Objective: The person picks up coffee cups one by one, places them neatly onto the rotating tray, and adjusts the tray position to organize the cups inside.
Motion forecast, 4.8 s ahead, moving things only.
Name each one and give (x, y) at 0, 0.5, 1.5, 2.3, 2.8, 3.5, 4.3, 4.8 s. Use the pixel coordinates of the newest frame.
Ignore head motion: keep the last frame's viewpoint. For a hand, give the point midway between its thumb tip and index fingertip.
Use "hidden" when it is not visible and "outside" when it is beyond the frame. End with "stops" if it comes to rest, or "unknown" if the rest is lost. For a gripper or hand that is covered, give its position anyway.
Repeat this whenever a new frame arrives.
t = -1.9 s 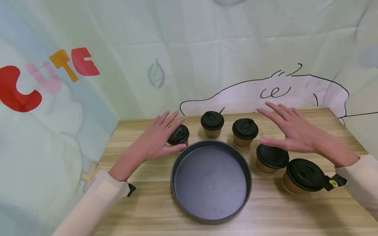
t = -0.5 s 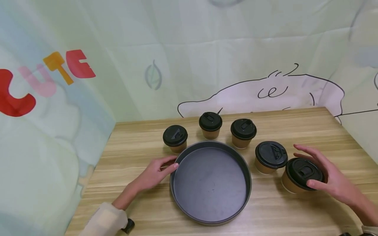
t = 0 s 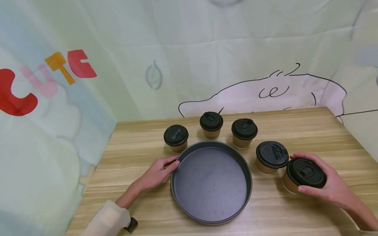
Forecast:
brown paper cup with black lid: (302, 176) (305, 175) (278, 136) (199, 165) (187, 177) (183, 182) stops
right hand: (287, 169) (290, 167) (263, 132) (184, 163) (172, 177) (167, 183) (175, 175) (204, 152)

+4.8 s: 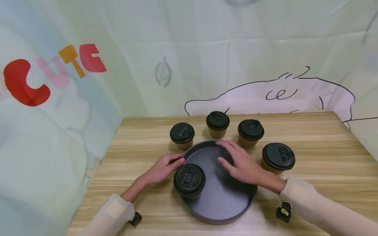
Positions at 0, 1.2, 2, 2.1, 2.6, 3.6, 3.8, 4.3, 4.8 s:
brown paper cup with black lid: (190, 182) (188, 177) (188, 170) stops
right hand: (209, 150) (235, 153) (241, 160) (241, 161) (242, 163) (248, 145) (258, 141) (272, 145) (267, 152)

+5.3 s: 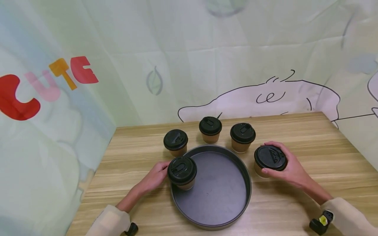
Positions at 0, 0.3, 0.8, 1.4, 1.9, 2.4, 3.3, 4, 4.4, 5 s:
brown paper cup with charcoal lid: (270, 161) (270, 160) (272, 153) (238, 169) (212, 188) (203, 197) hidden (196, 201) stops
right hand: (256, 156) (255, 155) (259, 148) (225, 165) (198, 186) (188, 195) unknown

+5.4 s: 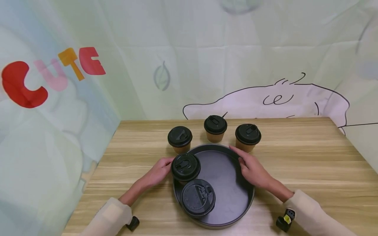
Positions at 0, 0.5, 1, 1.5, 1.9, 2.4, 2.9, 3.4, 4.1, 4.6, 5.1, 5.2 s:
brown paper cup with black lid: (185, 170) (187, 166) (188, 164) (190, 162) (192, 159) stops
brown paper cup with charcoal lid: (198, 198) (194, 195) (193, 194) (191, 191) (188, 188) stops
right hand: (227, 152) (230, 154) (233, 157) (235, 160) (237, 164) (239, 163) (248, 145) (247, 133) (237, 132) (237, 132) (240, 132) (241, 132)

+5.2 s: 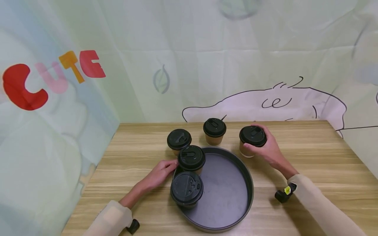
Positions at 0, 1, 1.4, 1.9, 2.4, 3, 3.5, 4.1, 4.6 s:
brown paper cup with black lid: (252, 140) (230, 168) (225, 185) (222, 194) (220, 198) (220, 199) (220, 200) stops
right hand: (240, 134) (219, 162) (213, 180) (208, 191) (207, 196) (206, 198) (207, 200) (205, 201) (219, 177)

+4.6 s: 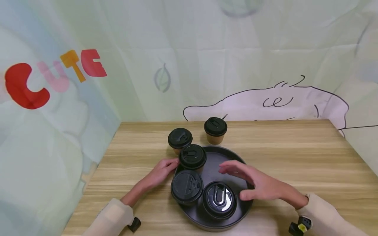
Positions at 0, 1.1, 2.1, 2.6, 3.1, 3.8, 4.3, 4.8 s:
brown paper cup with black lid: (193, 160) (193, 160) (200, 155) (204, 154) stops
brown paper cup with charcoal lid: (187, 188) (187, 188) (185, 179) (186, 174) stops
brown paper cup with black lid: (219, 201) (219, 201) (210, 201) (206, 199) (204, 198) stops
right hand: (220, 176) (215, 148) (225, 153) (229, 157) (231, 159) (230, 144) (215, 127) (207, 122)

